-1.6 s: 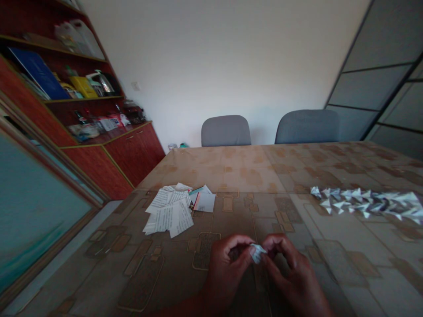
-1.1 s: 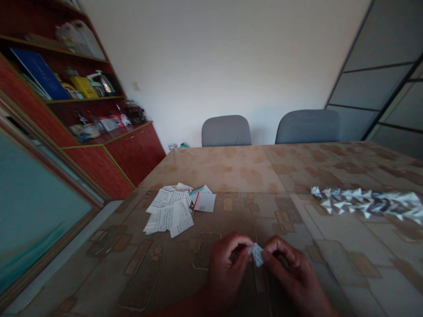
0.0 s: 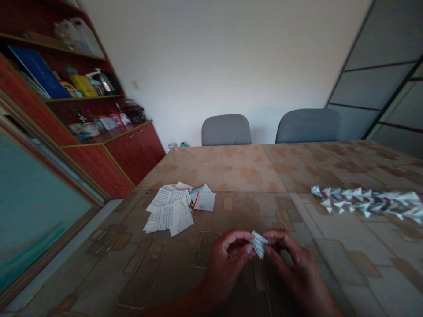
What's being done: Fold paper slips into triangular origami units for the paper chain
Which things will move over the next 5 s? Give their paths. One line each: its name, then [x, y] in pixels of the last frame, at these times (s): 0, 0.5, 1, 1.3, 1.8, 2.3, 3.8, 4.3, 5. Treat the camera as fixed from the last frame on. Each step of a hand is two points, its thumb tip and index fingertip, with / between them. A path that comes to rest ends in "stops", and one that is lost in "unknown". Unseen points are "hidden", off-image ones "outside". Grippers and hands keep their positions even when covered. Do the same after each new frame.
small folded printed paper slip: [259, 244] [256, 247] [257, 250] [258, 251] [259, 252] [258, 251] [260, 258] [256, 249] [255, 249]
left hand: [254, 247]/[255, 243] [252, 241]/[253, 242] [253, 246]/[256, 246] [253, 247]/[257, 247] [255, 249]/[259, 249] [255, 249]/[258, 249] [262, 261]/[260, 251] [255, 249]/[253, 248] [259, 247]/[257, 250]
right hand: [265, 247]/[261, 244] [267, 258]/[255, 247] [267, 256]/[261, 257] [268, 257]/[262, 262] [268, 255]/[265, 261] [269, 261]/[261, 262] [268, 254]/[266, 261] [267, 257]/[260, 251] [268, 251]/[259, 256]

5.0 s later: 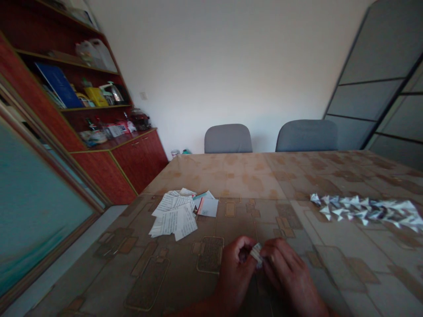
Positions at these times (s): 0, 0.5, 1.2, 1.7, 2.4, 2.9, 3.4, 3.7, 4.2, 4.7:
small folded printed paper slip: [256, 254] [257, 256] [255, 256] [255, 256] [261, 257] [264, 259] [263, 260] [262, 260] [260, 258] [260, 258]
left hand: [260, 252]/[259, 255] [261, 253]/[256, 253] [259, 255]/[253, 255] [260, 255]/[255, 253] [266, 264]/[263, 245] [264, 259]/[264, 247] [265, 263]/[262, 248] [260, 262]/[260, 256] [260, 262]/[261, 257] [258, 259]/[261, 257]
right hand: [270, 256]/[261, 261] [267, 258]/[262, 265] [267, 260]/[261, 267] [268, 260]/[264, 270] [270, 254]/[268, 258] [270, 255]/[267, 259] [270, 257]/[265, 258] [271, 261]/[266, 264] [269, 260]/[263, 260] [268, 259]/[262, 260]

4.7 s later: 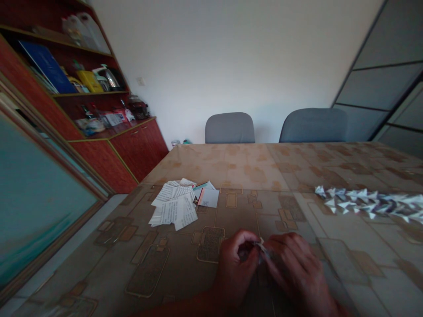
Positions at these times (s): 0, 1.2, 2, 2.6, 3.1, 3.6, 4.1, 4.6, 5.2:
small folded printed paper slip: [262, 249] [262, 253] [261, 253] [261, 259] [263, 261] [264, 263] [266, 258] [262, 264] [263, 261]
left hand: [259, 250]/[262, 249] [260, 250]/[264, 253] [261, 242]/[257, 248] [261, 246]/[261, 250] [262, 249]/[264, 253] [264, 252]/[267, 254] [269, 262]/[267, 257] [265, 257]/[263, 256] [265, 257]/[262, 260]
right hand: [270, 251]/[264, 252] [266, 252]/[261, 250] [267, 245]/[268, 253] [264, 251]/[266, 256] [266, 247]/[268, 254] [265, 247]/[267, 253] [266, 244]/[270, 255] [265, 254]/[265, 258] [266, 249]/[272, 264]

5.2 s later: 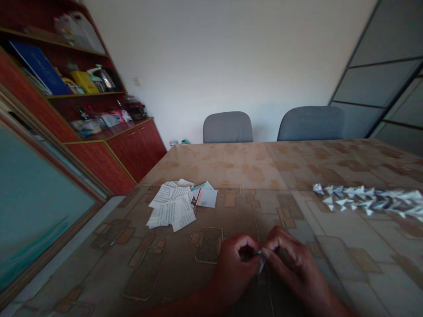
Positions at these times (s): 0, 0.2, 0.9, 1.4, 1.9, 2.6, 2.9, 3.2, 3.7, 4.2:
small folded printed paper slip: [262, 261] [260, 258] [258, 248] [259, 245] [261, 247] [261, 256] [264, 255] [260, 247] [256, 246] [254, 240]
left hand: [264, 257]/[261, 260] [263, 258]/[260, 250] [263, 255]/[256, 246] [264, 251]/[260, 251] [265, 251]/[262, 250] [261, 248]/[259, 257] [263, 249]/[261, 258] [259, 242]/[258, 252] [257, 240]/[252, 251] [250, 228]/[247, 241]
right hand: [265, 249]/[270, 264] [266, 249]/[268, 252] [263, 249]/[266, 257] [263, 245]/[267, 254] [263, 242]/[268, 250] [262, 245]/[266, 258] [266, 239]/[270, 254] [260, 246]/[265, 258] [257, 251]/[265, 264] [258, 245]/[262, 259]

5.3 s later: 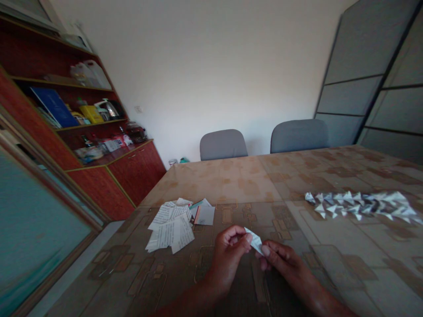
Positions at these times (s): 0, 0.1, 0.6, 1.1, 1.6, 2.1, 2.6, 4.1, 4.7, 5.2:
left hand: [255, 235]/[252, 242] [252, 232]/[250, 240] [257, 239]/[252, 247] [254, 237]/[249, 241] [253, 240]/[255, 243] [254, 240]/[253, 236] [254, 246]/[249, 243] [254, 242]/[257, 239] [259, 249]/[259, 240] [258, 248]/[259, 237]
right hand: [262, 246]/[263, 268] [264, 243]/[266, 266] [258, 250]/[261, 262] [259, 247]/[263, 257] [268, 253]/[263, 258] [264, 253]/[265, 254] [261, 253]/[262, 254] [266, 254]/[262, 256] [266, 253]/[265, 257] [265, 260]/[259, 254]

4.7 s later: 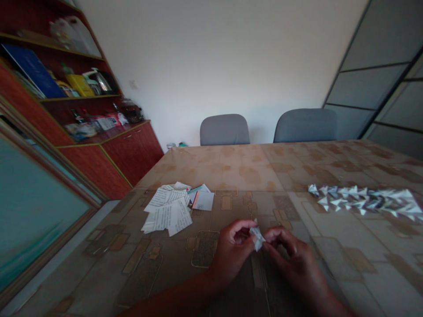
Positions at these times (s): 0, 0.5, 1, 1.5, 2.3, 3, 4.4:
small folded printed paper slip: [257, 237] [259, 236] [258, 237] [258, 238] [260, 236] [259, 240] [261, 247]
left hand: [260, 237]/[259, 228] [258, 236]/[260, 225] [258, 236]/[260, 226] [258, 236]/[260, 227] [266, 247]/[262, 230] [265, 247]/[264, 231] [257, 237]/[261, 229]

